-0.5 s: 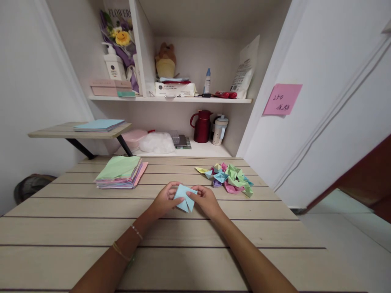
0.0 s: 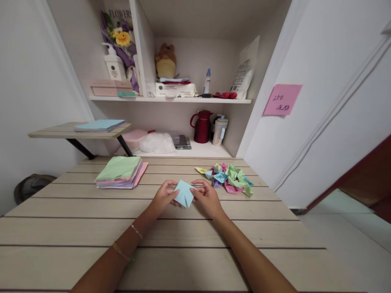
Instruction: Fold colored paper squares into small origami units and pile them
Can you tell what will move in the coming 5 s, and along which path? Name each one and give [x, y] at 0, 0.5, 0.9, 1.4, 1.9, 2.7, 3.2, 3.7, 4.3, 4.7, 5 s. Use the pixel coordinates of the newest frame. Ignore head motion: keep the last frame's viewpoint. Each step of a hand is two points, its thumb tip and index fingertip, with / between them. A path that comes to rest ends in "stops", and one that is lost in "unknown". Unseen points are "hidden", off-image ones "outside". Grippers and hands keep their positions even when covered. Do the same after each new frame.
light blue folded origami paper: [184, 194] [185, 191] [182, 192] [187, 190] [187, 198] [186, 210] [176, 202] [178, 199] [182, 198] [182, 199] [184, 195]
left hand: [180, 191]/[177, 186] [183, 200]/[180, 190] [177, 187]/[173, 185] [181, 192]/[178, 193] [184, 199]/[183, 194] [184, 203]/[186, 204] [179, 197]/[178, 195] [174, 186]/[182, 191] [185, 199]/[188, 199] [184, 198]/[187, 199] [183, 198]/[184, 195]
right hand: [192, 190]/[192, 185] [194, 189]/[192, 186] [188, 196]/[186, 189] [196, 188]/[191, 185] [189, 198]/[187, 192] [187, 200]/[187, 191] [191, 209]/[181, 191] [188, 202]/[183, 195] [189, 196]/[192, 195] [188, 197]/[188, 195] [190, 194]/[188, 193]

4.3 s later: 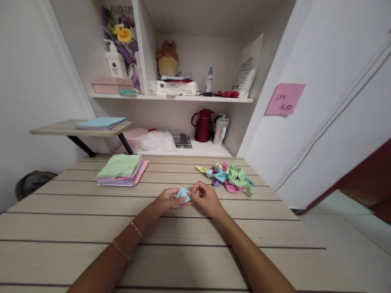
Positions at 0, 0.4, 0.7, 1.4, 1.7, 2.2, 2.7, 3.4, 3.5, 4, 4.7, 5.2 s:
left hand: [185, 197]/[189, 197] [184, 197]/[187, 197] [183, 197]/[184, 193] [181, 194]/[181, 180] [180, 191]/[181, 181] [182, 196]/[180, 182] [183, 196]/[181, 190] [183, 195]/[181, 189] [183, 196]/[181, 187] [181, 195]/[177, 193] [179, 193]/[179, 192] [182, 197]/[183, 193]
right hand: [189, 194]/[193, 193] [189, 196]/[188, 193] [190, 193]/[188, 192] [192, 194]/[190, 190] [189, 200]/[188, 188] [191, 195]/[189, 189] [192, 195]/[190, 197] [193, 194]/[189, 193] [193, 193]/[190, 195] [191, 197]/[188, 200] [192, 199]/[184, 188] [192, 198]/[185, 183]

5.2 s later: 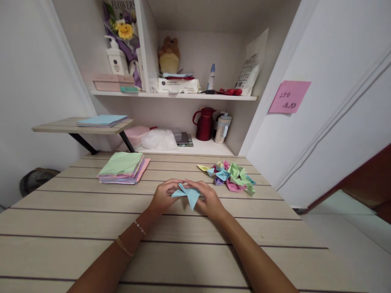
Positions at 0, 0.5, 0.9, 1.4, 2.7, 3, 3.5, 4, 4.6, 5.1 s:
light blue folded origami paper: [189, 195] [187, 193] [185, 188] [189, 188] [191, 186] [190, 189] [188, 192] [185, 198] [189, 187] [191, 190]
left hand: [184, 195]/[184, 191] [184, 194]/[177, 185] [185, 194]/[179, 186] [184, 193]/[179, 179] [184, 194]/[183, 189] [184, 195]/[185, 191] [179, 184]/[183, 188] [180, 185]/[180, 184] [179, 186]/[184, 188] [188, 208]/[187, 186]
right hand: [193, 197]/[187, 181] [193, 195]/[186, 189] [195, 191]/[191, 194] [198, 185]/[194, 189] [199, 184]/[194, 185] [200, 184]/[196, 178] [198, 193]/[191, 186] [190, 201]/[185, 193] [193, 192]/[191, 190] [197, 190]/[193, 187]

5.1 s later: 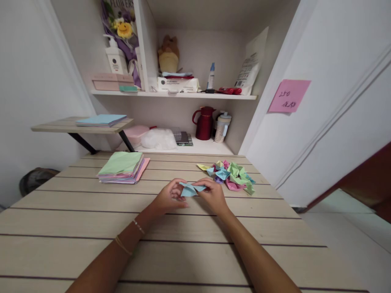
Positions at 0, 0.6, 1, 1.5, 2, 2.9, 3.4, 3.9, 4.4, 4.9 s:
light blue folded origami paper: [191, 190] [192, 190] [187, 186] [183, 188] [186, 188] [182, 186] [185, 190] [183, 195] [188, 194] [189, 190]
left hand: [188, 207]/[187, 185] [183, 189]/[181, 190] [183, 192]/[184, 186] [181, 185]/[180, 186] [183, 185]/[183, 184] [183, 189]/[185, 182] [183, 191]/[185, 184] [185, 199]/[188, 187] [188, 196]/[184, 183] [185, 193]/[183, 187]
right hand: [197, 190]/[193, 186] [196, 191]/[191, 188] [194, 191]/[190, 186] [193, 192]/[186, 187] [192, 193]/[188, 191] [190, 192]/[188, 187] [192, 191]/[185, 184] [190, 197]/[185, 188] [194, 192]/[186, 184] [193, 189]/[189, 184]

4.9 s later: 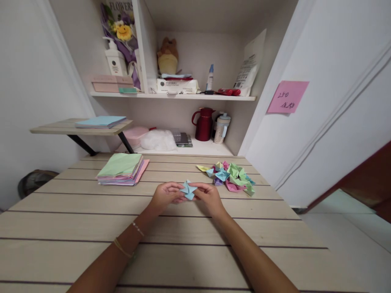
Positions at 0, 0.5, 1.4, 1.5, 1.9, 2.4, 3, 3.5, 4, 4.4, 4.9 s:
light blue folded origami paper: [188, 191] [186, 190] [186, 202] [186, 200] [186, 186] [187, 186] [186, 189] [184, 192] [189, 193] [189, 196] [186, 192]
left hand: [184, 195]/[182, 189] [182, 192]/[182, 186] [185, 194]/[185, 189] [184, 193]/[183, 191] [182, 190]/[179, 188] [183, 193]/[182, 186] [184, 194]/[180, 188] [182, 191]/[181, 191] [186, 193]/[182, 190] [191, 202]/[186, 193] [185, 195]/[184, 189]
right hand: [192, 190]/[189, 185] [190, 196]/[187, 189] [189, 193]/[190, 186] [189, 193]/[190, 184] [188, 193]/[191, 198] [192, 192]/[191, 188] [192, 190]/[191, 185] [191, 192]/[188, 183] [190, 195]/[188, 189] [193, 197]/[187, 193] [190, 194]/[187, 187]

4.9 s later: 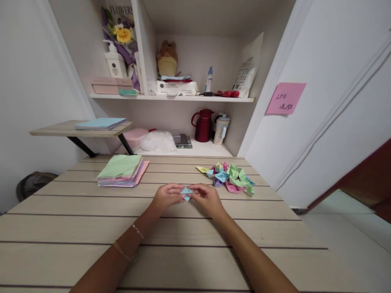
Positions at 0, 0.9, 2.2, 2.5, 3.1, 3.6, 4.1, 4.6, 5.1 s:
light blue folded origami paper: [186, 194] [185, 193] [184, 193] [183, 194] [182, 193] [182, 193] [182, 196] [182, 192] [187, 204]
left hand: [185, 196]/[184, 190] [185, 194]/[182, 189] [182, 190]/[179, 186] [182, 191]/[181, 188] [184, 192]/[183, 188] [183, 191]/[181, 188] [183, 195]/[186, 194] [181, 191]/[184, 192] [185, 200]/[187, 202]
right hand: [190, 195]/[188, 188] [191, 191]/[190, 190] [191, 195]/[188, 195] [189, 198]/[186, 197] [189, 197]/[185, 194] [190, 196]/[186, 190] [190, 197]/[188, 191] [190, 192]/[189, 190] [189, 197]/[186, 195]

